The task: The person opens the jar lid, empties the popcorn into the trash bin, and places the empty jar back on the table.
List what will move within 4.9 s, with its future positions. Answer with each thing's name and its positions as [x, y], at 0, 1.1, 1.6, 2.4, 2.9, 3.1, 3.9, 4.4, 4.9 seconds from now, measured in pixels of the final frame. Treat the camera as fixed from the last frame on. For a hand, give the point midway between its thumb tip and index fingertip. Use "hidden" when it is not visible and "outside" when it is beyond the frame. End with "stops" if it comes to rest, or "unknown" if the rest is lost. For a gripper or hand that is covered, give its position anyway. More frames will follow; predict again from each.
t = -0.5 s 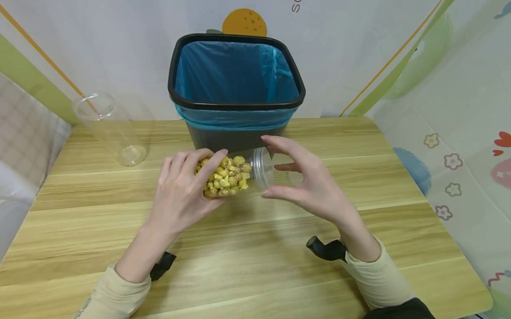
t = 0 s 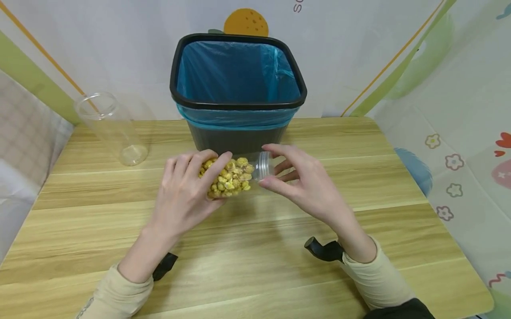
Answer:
clear plastic jar: [224, 174] [230, 182] [229, 178] [229, 176] [227, 174] [226, 173] [220, 166] [210, 157] [194, 146]
clear round jar lid: [266, 167] [265, 176] [274, 176] [280, 185] [278, 195] [275, 200] [272, 205] stops
yellow popcorn: [227, 176] [227, 185] [222, 182] [221, 181] [219, 178] [217, 178] [211, 172] [199, 165] [183, 155]
left hand: [225, 176] [228, 184] [223, 181] [221, 179] [219, 178] [218, 177] [212, 171] [202, 166] [186, 153]
right hand: [257, 165] [259, 186] [267, 182] [270, 188] [267, 200] [265, 205] [264, 213] [273, 187] [290, 140]

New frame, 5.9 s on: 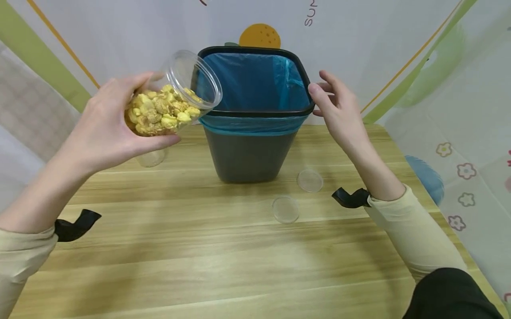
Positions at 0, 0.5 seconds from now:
clear plastic jar: [172, 97] [168, 66]
yellow popcorn: [162, 111] [158, 79]
left hand: [165, 109] [160, 78]

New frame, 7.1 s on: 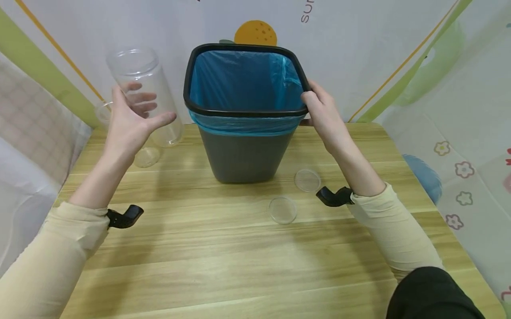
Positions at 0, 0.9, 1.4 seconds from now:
clear plastic jar: [148, 96] [174, 137] [176, 143]
left hand: [154, 97] [174, 136] [175, 141]

